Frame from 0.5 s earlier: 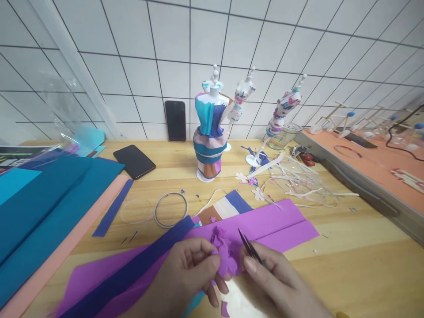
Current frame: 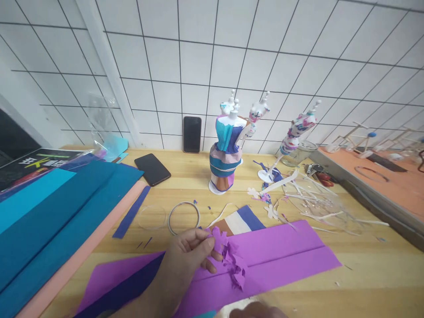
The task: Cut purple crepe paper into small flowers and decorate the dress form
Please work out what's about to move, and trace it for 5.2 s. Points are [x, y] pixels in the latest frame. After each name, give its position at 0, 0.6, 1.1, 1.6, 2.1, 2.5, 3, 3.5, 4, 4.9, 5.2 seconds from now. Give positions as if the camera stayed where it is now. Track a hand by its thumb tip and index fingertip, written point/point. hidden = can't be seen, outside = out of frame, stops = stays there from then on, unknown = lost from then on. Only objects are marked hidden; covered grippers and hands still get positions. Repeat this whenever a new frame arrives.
layered purple paper flower: [219, 239] [214, 236] [209, 230] [210, 231] [215, 237] [220, 247] [218, 247] [220, 242] [218, 247] [220, 248] [217, 238]
purple crepe paper offcut: [235, 268] [235, 263] [233, 229] [252, 199] [252, 184] stops
left hand: [220, 238]/[217, 247] [215, 233]/[211, 241] [211, 231]/[206, 239] [213, 232]/[206, 239] [222, 239]/[217, 251] [224, 239]/[222, 256] [225, 247]/[220, 256] [223, 243]/[220, 250] [224, 251]/[217, 257] [223, 248]/[217, 258] [220, 241]/[213, 254]

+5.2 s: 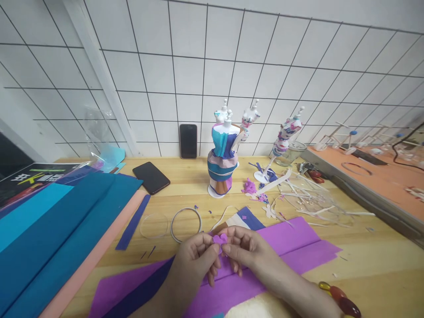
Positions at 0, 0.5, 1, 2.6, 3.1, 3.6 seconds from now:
layered purple paper flower: [221, 241] [225, 251] [218, 240] [227, 262] [236, 276] [238, 284]
left hand: [223, 244]/[218, 257] [226, 252]/[222, 262] [225, 245]/[219, 255] [228, 256]/[222, 260] [234, 270]/[233, 276] [235, 281]/[233, 288]
right hand: [220, 246]/[218, 242] [224, 237]/[222, 231] [223, 241]/[219, 230] unknown

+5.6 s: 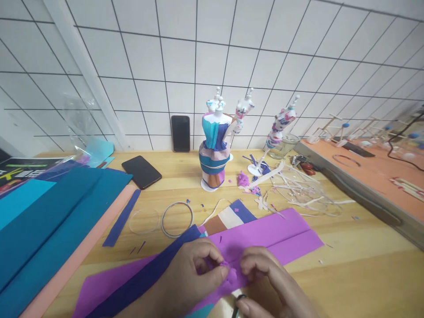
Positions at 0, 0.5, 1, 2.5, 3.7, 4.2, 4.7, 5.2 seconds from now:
small black and yellow thread snips: [237, 306] [242, 313] stops
layered purple paper flower: [230, 274] [231, 275] [232, 267] [229, 272] [232, 281] [233, 287] [232, 289] [233, 277]
left hand: [225, 271]/[224, 277] [229, 279]/[229, 291] [227, 263]/[234, 263] [227, 283]/[229, 267] [226, 282]/[234, 284] [226, 283]/[237, 284] [228, 286]/[235, 290] [226, 277]/[230, 266]
right hand: [240, 299]/[242, 273] [238, 285]/[229, 263] [238, 273]/[231, 254] [234, 270]/[233, 287] [232, 279]/[236, 284] [237, 283]/[237, 298] [240, 291]/[236, 306] [244, 270]/[246, 276]

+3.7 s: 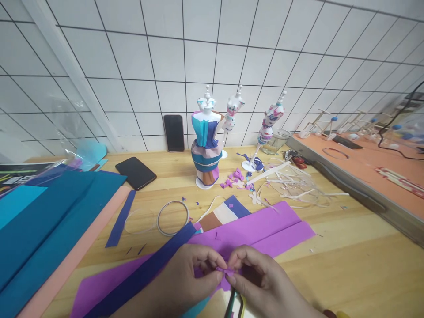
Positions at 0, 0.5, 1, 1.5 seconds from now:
left hand: [220, 275]/[228, 276] [219, 276]/[230, 276] [222, 278]/[229, 282] [219, 271]/[224, 260]
right hand: [226, 272]/[230, 276] [231, 276]/[231, 289] [234, 283]/[229, 297] [236, 262]/[238, 268]

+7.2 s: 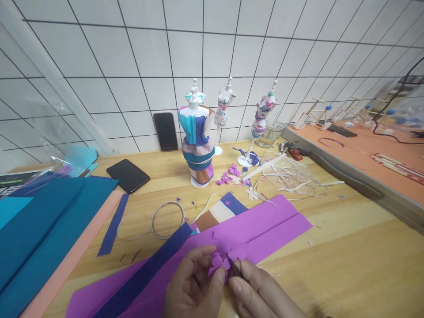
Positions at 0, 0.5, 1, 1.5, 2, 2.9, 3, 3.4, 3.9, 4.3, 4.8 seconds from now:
small black and yellow thread snips: [236, 270] [246, 273] [245, 292] [243, 313] stops
layered purple paper flower: hidden [215, 261] [197, 260] [194, 260] [202, 263] [202, 263] hidden hidden hidden hidden hidden
right hand: [236, 284]/[217, 285] [232, 284]/[227, 284] unknown

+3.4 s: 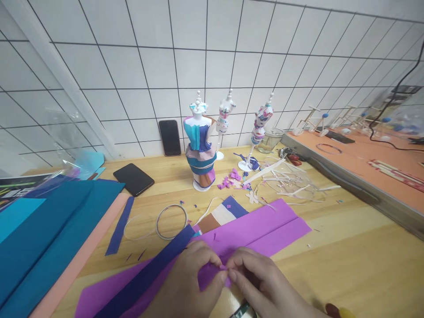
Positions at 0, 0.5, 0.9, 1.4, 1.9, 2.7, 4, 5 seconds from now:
small purple paper flower: [225, 269] [223, 267] [224, 269] [224, 268] [225, 268] [224, 265] [223, 281] [228, 290]
left hand: [220, 274]/[221, 278] [216, 264]/[217, 277] [218, 263]/[212, 281] [221, 275]/[221, 283] [219, 270]/[220, 281] [225, 262]/[219, 284] [217, 283]/[222, 294] [230, 290]/[222, 288]
right hand: [231, 270]/[228, 282] [232, 263]/[224, 262] [230, 259]/[234, 281] [229, 262]/[232, 280] [230, 256]/[241, 279] [226, 261]/[226, 278] [237, 249]/[238, 261] [187, 218]/[184, 221]

